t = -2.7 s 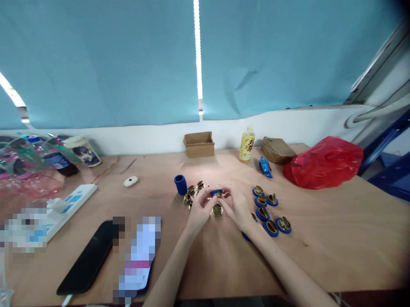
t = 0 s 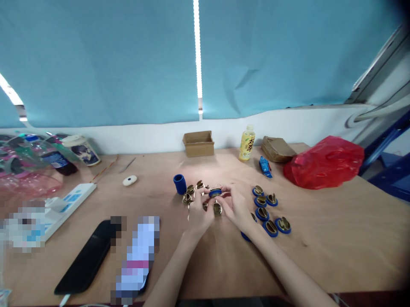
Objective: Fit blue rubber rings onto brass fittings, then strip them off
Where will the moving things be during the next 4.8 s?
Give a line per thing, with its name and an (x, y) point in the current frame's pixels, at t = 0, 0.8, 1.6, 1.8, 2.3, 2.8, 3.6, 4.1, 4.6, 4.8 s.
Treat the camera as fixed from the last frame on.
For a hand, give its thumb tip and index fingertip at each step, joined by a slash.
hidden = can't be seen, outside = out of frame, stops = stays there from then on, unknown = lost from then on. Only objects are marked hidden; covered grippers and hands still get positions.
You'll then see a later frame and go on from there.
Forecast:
blue rubber ring: (215, 193) (216, 194) (215, 193) (214, 192) (212, 191) (205, 187) (206, 189) (205, 192) (208, 193) (210, 193)
brass fitting: (215, 191) (216, 190) (216, 188) (216, 186) (220, 180) (211, 185) (212, 194) (212, 195) (215, 197) (216, 197)
left hand: (213, 198)/(209, 193) (214, 198)/(211, 194) (215, 196)/(209, 194) (214, 194)/(208, 193) (214, 192)/(210, 195) (207, 188)/(210, 186) (210, 189)/(215, 191) (211, 190)/(215, 190) (215, 191)/(219, 194) (216, 192)/(219, 199)
right hand: (219, 197)/(220, 192) (219, 196)/(222, 193) (224, 189)/(221, 193) (224, 190)/(219, 190) (226, 191)/(220, 186) (216, 205)/(209, 198) (213, 205)/(213, 206) (215, 203)/(217, 205) (216, 203)/(223, 211) (218, 203)/(227, 210)

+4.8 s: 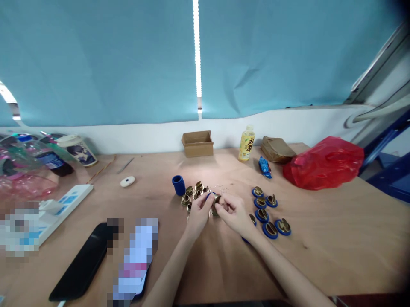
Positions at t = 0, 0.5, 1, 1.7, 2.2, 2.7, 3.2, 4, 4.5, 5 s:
blue rubber ring: (209, 195) (208, 193) (202, 191) (222, 208) (200, 223) (177, 212) (176, 202) (176, 177) stops
brass fitting: (216, 199) (215, 199) (207, 193) (225, 213) (205, 225) (180, 217) (182, 212) stops
left hand: (216, 194)/(219, 201) (210, 192)/(217, 196) (205, 191)/(210, 191) (228, 215)/(226, 211) (206, 230)/(203, 219) (182, 215)/(180, 209) (175, 204)/(177, 201) (175, 181)/(175, 179) (176, 182)/(175, 178) (174, 178)/(174, 177)
right hand: (217, 205)/(226, 213) (229, 193)/(236, 205) (231, 196)/(229, 200) (233, 191)/(229, 189) (230, 193)/(228, 194) (230, 193)/(228, 196) stops

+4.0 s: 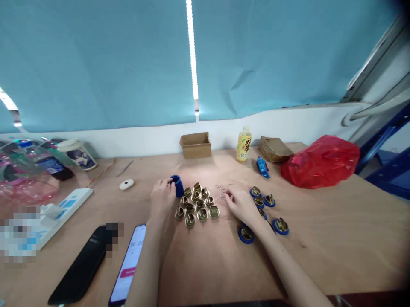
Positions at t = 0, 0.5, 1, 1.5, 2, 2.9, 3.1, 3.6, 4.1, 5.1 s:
blue rubber ring: (255, 193) (255, 193) (255, 193) (255, 193) (255, 193) hidden hidden (229, 187) (226, 188) (220, 189)
brass fitting: (255, 190) (255, 190) (255, 190) (255, 190) (255, 190) hidden hidden (231, 185) (229, 186) (224, 188)
left hand: (173, 183)/(173, 181) (174, 183)/(173, 180) (171, 180)/(172, 179) (173, 178)/(168, 179) (173, 178)/(170, 181) (174, 176)/(175, 176) (194, 185)/(195, 186) (223, 207)/(226, 208) (223, 201)/(218, 199) (215, 200)/(215, 195)
right hand: (227, 196)/(225, 198) (227, 195)/(225, 198) (226, 196)/(224, 198) (226, 197)/(224, 200) (225, 197)/(224, 200) (241, 187)/(239, 188) (256, 185)/(253, 183) (236, 186)/(233, 187) (228, 192)/(225, 194) (223, 190)/(221, 186)

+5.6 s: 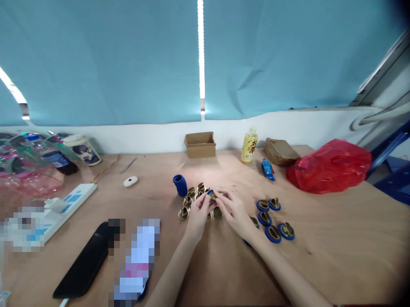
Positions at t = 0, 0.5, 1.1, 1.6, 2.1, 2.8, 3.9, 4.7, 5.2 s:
blue rubber ring: (210, 194) (215, 195) (214, 196) (216, 197) (216, 197) (217, 198) (216, 199) (217, 202) (214, 200)
brass fitting: (213, 197) (216, 200) (216, 199) (218, 198) (217, 200) (218, 204) (216, 202) stops
left hand: (212, 195)/(215, 191) (215, 197)/(217, 191) (219, 200)/(220, 192) (223, 204)/(222, 191) (224, 207)/(221, 192) (223, 211)/(224, 194) (222, 207)/(221, 195) (217, 201)/(219, 190) (214, 197)/(218, 190)
right hand: (218, 201)/(209, 193) (220, 201)/(217, 194) (220, 200)/(217, 194) (222, 198)/(218, 192) (222, 198)/(219, 194) (225, 200)/(223, 198) (224, 203)/(224, 205) (223, 194)/(223, 201) (222, 196)/(223, 203)

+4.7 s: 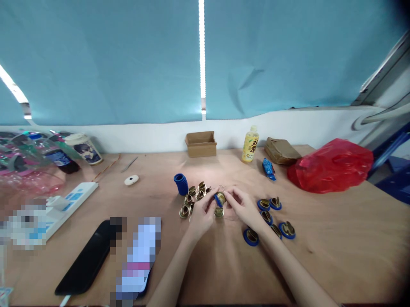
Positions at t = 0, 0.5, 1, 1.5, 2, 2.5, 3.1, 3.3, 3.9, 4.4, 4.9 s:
blue rubber ring: (218, 200) (214, 198) (215, 195) (200, 188) (179, 177) stops
left hand: (217, 200)/(220, 188) (215, 195)/(219, 188) (219, 197)/(218, 187) (203, 190)/(199, 184) (183, 177)/(177, 169) (184, 177)/(178, 170) (183, 177)/(175, 170) (183, 177)/(176, 170) (184, 178)/(177, 172) (219, 196)/(223, 188) (221, 196)/(223, 191)

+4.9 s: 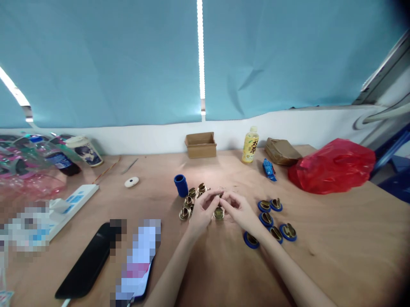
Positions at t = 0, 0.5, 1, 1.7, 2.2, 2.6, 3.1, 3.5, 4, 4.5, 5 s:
brass fitting: (220, 198) (223, 199) (202, 190) (210, 196) (195, 226) (175, 244) (175, 250) (192, 240) (191, 232) (192, 229) (195, 221)
brass fitting: (195, 221) (195, 221) (195, 221) hidden hidden (183, 229) (184, 229) hidden hidden hidden hidden
left hand: (221, 198)/(223, 192) (223, 200)/(228, 195) (203, 189)/(203, 186) (215, 198)/(213, 192) (197, 229)/(198, 222) (183, 242)/(182, 234) (182, 245)/(183, 243) (193, 240)/(197, 234) (193, 234)/(195, 229) (194, 230)/(195, 221) (195, 222)/(198, 213)
right hand: (220, 200)/(224, 207) (221, 203)/(231, 210) (228, 193)/(233, 202) (230, 199)/(228, 196) (229, 201)/(228, 203) (228, 203)/(228, 206) (227, 204)/(227, 207) stops

